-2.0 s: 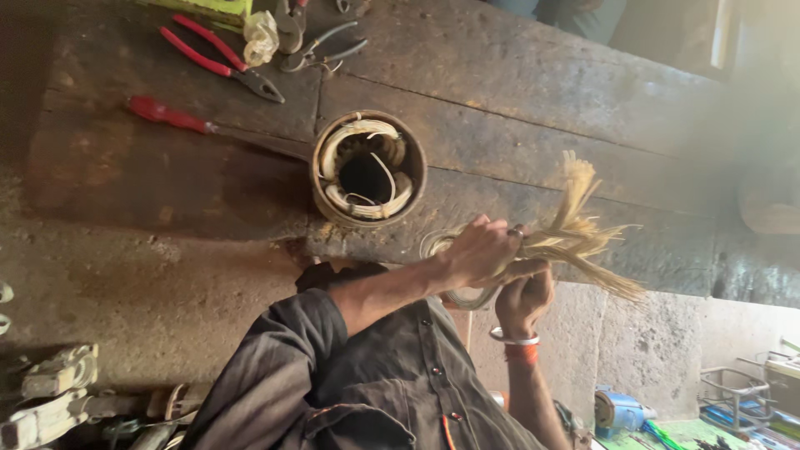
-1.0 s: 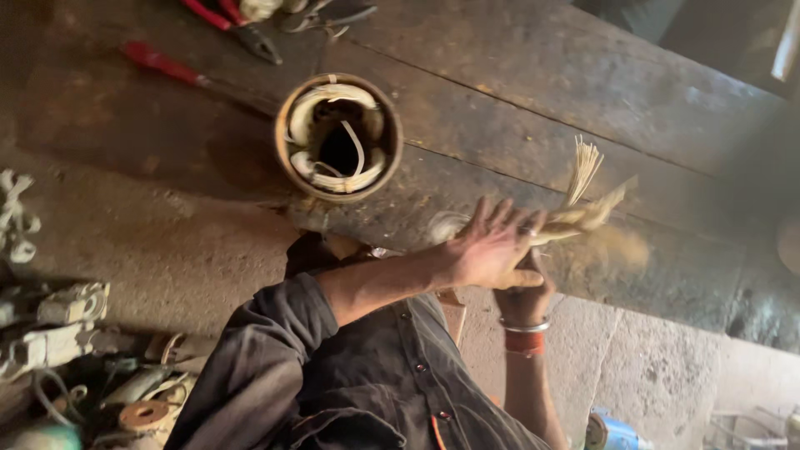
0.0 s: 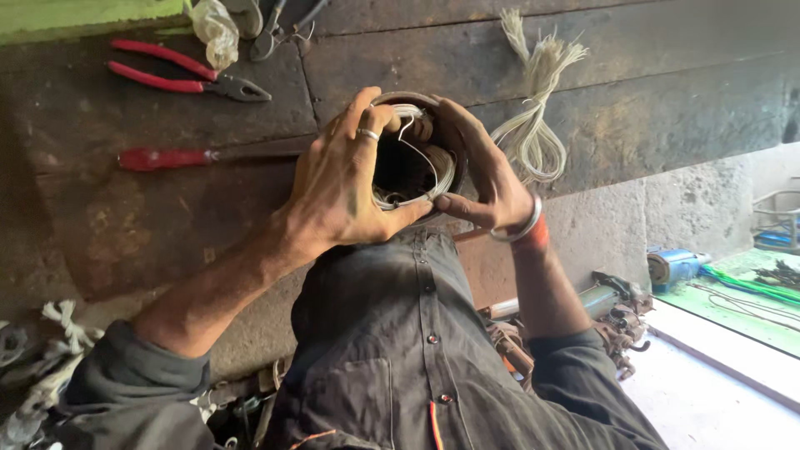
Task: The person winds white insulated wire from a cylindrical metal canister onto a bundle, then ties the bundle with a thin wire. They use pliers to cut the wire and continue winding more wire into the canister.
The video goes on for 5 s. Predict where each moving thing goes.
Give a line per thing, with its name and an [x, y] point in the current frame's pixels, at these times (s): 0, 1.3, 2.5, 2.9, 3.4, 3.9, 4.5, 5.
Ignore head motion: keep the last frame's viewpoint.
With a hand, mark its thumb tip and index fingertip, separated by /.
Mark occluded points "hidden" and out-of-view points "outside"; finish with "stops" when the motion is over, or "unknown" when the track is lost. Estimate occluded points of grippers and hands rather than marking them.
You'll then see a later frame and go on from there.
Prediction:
cylindrical metal canister with wire windings: [408, 156] [437, 160] [407, 172] [375, 181] [443, 143] [486, 138] [483, 132] [490, 121]
small dark metal wire cutters: hidden hidden outside outside [494, 197] [578, 177] [490, 197] [497, 188]
left hand: [423, 206]/[391, 106] [425, 200]/[375, 93] [445, 183]/[429, 171] [427, 170]/[415, 166] [452, 189]/[461, 152] [463, 149]/[457, 145] [454, 135]/[442, 138] [442, 146]/[441, 139]
right hand: [436, 206]/[442, 100] [450, 191]/[396, 88] outside outside [496, 203]/[480, 183] [540, 219]/[537, 200] [524, 260]/[461, 225] [536, 237]/[467, 216]

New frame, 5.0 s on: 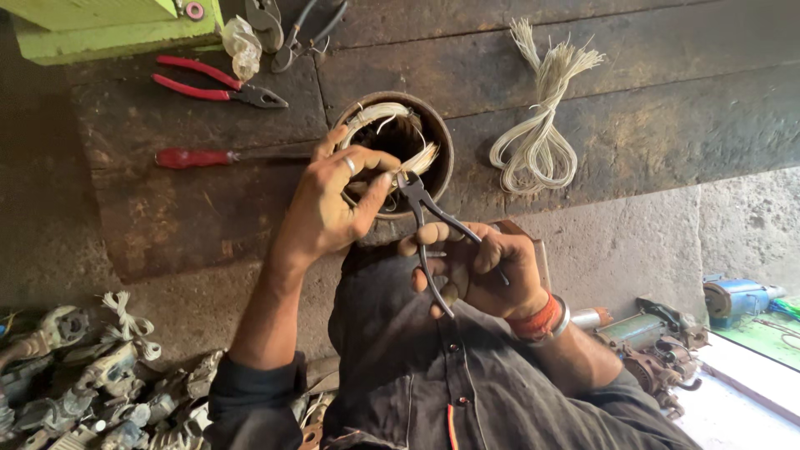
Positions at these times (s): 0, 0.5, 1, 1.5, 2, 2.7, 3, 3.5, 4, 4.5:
small dark metal wire cutters: [426, 215] [435, 216] [434, 218] [425, 221] [429, 216] [427, 226] [425, 232] [419, 217] [424, 214] [421, 223]
left hand: [390, 175]/[394, 169] [400, 167]/[400, 169] [408, 171]/[407, 170] [408, 174]/[406, 173] [380, 199]/[386, 159] [407, 202]/[398, 179] [411, 191]/[408, 186] [400, 181]/[393, 174] [414, 191]/[395, 170] [415, 206]/[407, 165]
right hand: [487, 263]/[420, 240] [501, 255]/[432, 241] [499, 259]/[432, 245] [450, 270]/[431, 258] [434, 230]/[445, 265] [431, 244]/[414, 263] [470, 282]/[415, 266] [455, 266]/[407, 237] [437, 261]/[407, 242] [392, 265]/[406, 274]

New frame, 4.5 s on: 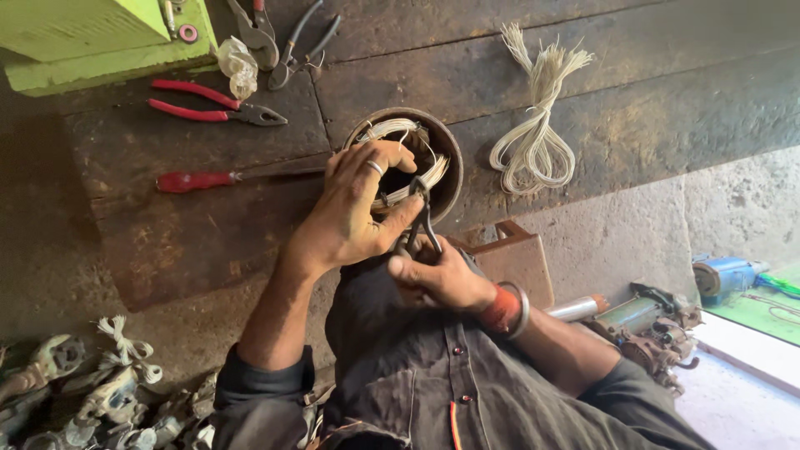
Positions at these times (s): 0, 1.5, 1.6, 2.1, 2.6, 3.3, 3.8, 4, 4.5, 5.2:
cylindrical metal canister with wire windings: [401, 167] [382, 163] [384, 166] [389, 164] [390, 161] [394, 171] [403, 176] [399, 178] [388, 171] [390, 198]
small dark metal wire cutters: [420, 222] [438, 240] [425, 239] [433, 231] [458, 237] [502, 221] [473, 192] [472, 194] [468, 202] [462, 214]
left hand: [415, 207]/[406, 167] [395, 200]/[391, 179] [396, 204]/[394, 178] [398, 206]/[400, 177] [406, 202]/[402, 172] [394, 206]/[372, 156] [388, 172]/[365, 148] [415, 180]/[383, 169] [405, 169]/[377, 180] [415, 194]/[389, 187]
right hand: [394, 267]/[408, 275] [491, 306]/[431, 273] [485, 305]/[422, 270] [467, 300]/[444, 279] [464, 278]/[441, 256] [495, 258]/[484, 235] [470, 209]/[477, 188] [449, 213]/[448, 186] [383, 227]/[422, 212] [273, 34]/[284, 10]

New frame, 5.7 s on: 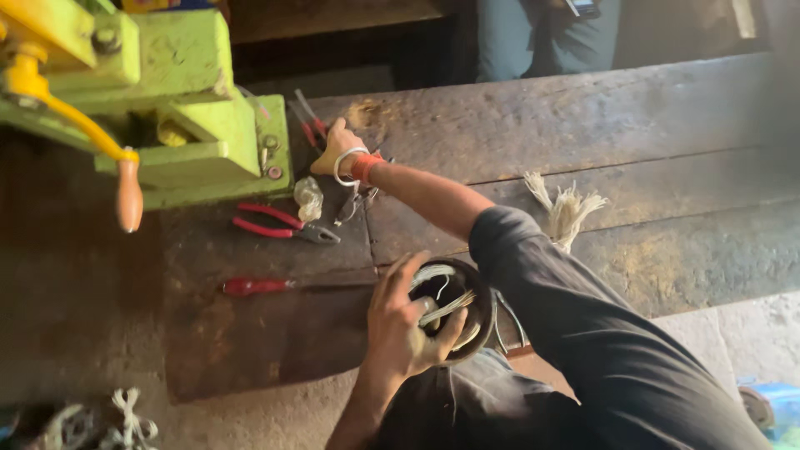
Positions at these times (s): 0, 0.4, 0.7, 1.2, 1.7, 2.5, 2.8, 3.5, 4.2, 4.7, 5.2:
cylindrical metal canister with wire windings: [441, 309] [437, 307] [448, 302] [418, 318] [418, 318] [418, 318] [418, 318] [418, 318] [423, 298] [422, 297] [417, 308]
large cable cutters with red grips: [319, 138] [404, 164] [579, 255] [496, 319] [425, 320] [478, 360] [465, 361] [464, 349] [462, 346] [453, 340] [559, 317]
short tuft of cut white wire: hidden hidden hidden hidden hidden hidden hidden hidden [406, 307] [405, 320] [375, 330]
left hand: [459, 312]/[437, 299] [456, 311]/[437, 297] [461, 307]/[439, 299] [476, 342]/[453, 256] [366, 310]/[372, 231] [521, 327]/[429, 278] [524, 334]/[437, 267] [493, 321]/[460, 285] [438, 345]/[407, 293] [448, 361]/[408, 314] [415, 334]/[384, 335]
right hand: [317, 169]/[332, 134] [397, 179]/[399, 158] [611, 231]/[601, 265] [672, 317]/[583, 346] [582, 409]/[503, 366] outside/[529, 234] outside/[487, 242] [606, 441]/[500, 328] [515, 388]/[463, 374] [464, 420]/[471, 396] [510, 348]/[517, 342]

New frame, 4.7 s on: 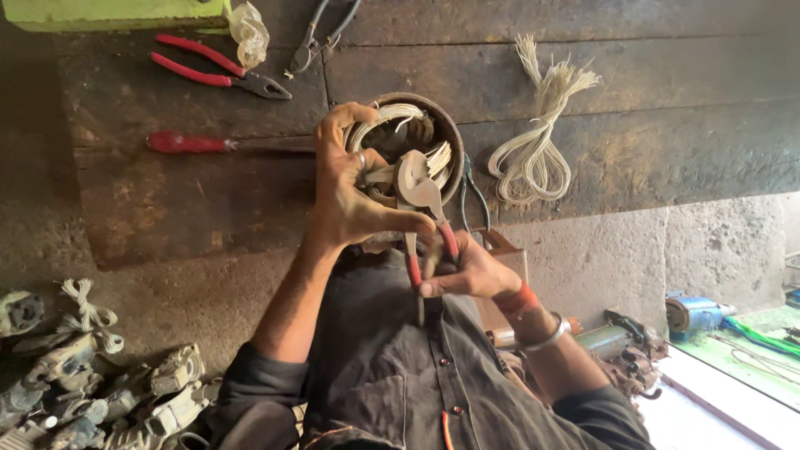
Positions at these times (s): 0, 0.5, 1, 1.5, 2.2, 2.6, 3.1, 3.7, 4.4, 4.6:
cylindrical metal canister with wire windings: [402, 153] [394, 167] [394, 167] [394, 167] [393, 170] [395, 169] [389, 159] [391, 157] [383, 156] [383, 156]
large cable cutters with red grips: [422, 215] [534, 203] [472, 181] [468, 200] [468, 200] [468, 200] [464, 171] [523, 140] [511, 141] [425, 148]
short tuft of cut white wire: [379, 179] [344, 183] [337, 197] [314, 193] [343, 183] [343, 180] [344, 173] [344, 171] hidden hidden
left hand: [422, 227]/[382, 174] [392, 190]/[353, 193] [320, 162]/[319, 194] [346, 163]/[326, 196] [397, 213]/[373, 127] [382, 167]/[368, 140] [401, 166]/[375, 166] [408, 162]/[376, 169] [278, 199]/[319, 107] [260, 165]/[311, 52]
right hand: [425, 289]/[434, 270] [479, 228]/[486, 224] [466, 223]/[484, 204] [408, 144]/[427, 60] [422, 202]/[400, 94] [399, 159]/[413, 85] [455, 233]/[474, 214] [526, 128]/[540, 152] [751, 318]/[638, 263] [617, 305]/[520, 252]

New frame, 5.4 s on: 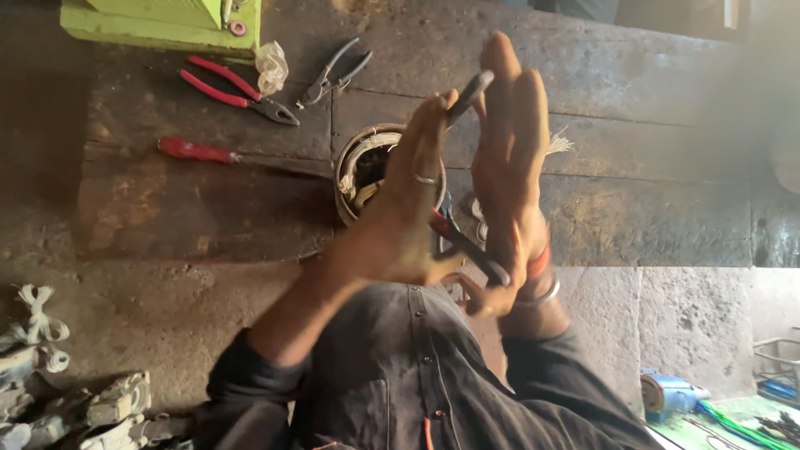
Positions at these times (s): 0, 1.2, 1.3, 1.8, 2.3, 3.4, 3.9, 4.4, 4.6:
large cable cutters with red grips: [444, 215] [433, 214] [438, 217] [431, 218] [429, 211] [398, 240] [392, 233] [417, 240] [416, 239]
left hand: [481, 249]/[438, 106] [457, 221]/[426, 170] [461, 229]/[429, 164] [450, 215]/[435, 191] [409, 242]/[405, 170] [365, 205]/[375, 184] [357, 195]/[374, 164] [366, 200]/[378, 182] [366, 205]/[374, 198]
right hand: [512, 202]/[518, 61] [395, 319]/[399, 202] [398, 327]/[418, 184] [443, 295]/[458, 175] [497, 305]/[471, 286] [391, 325]/[404, 304] [371, 324]/[397, 266] [437, 330]/[415, 285] [444, 330]/[416, 279]

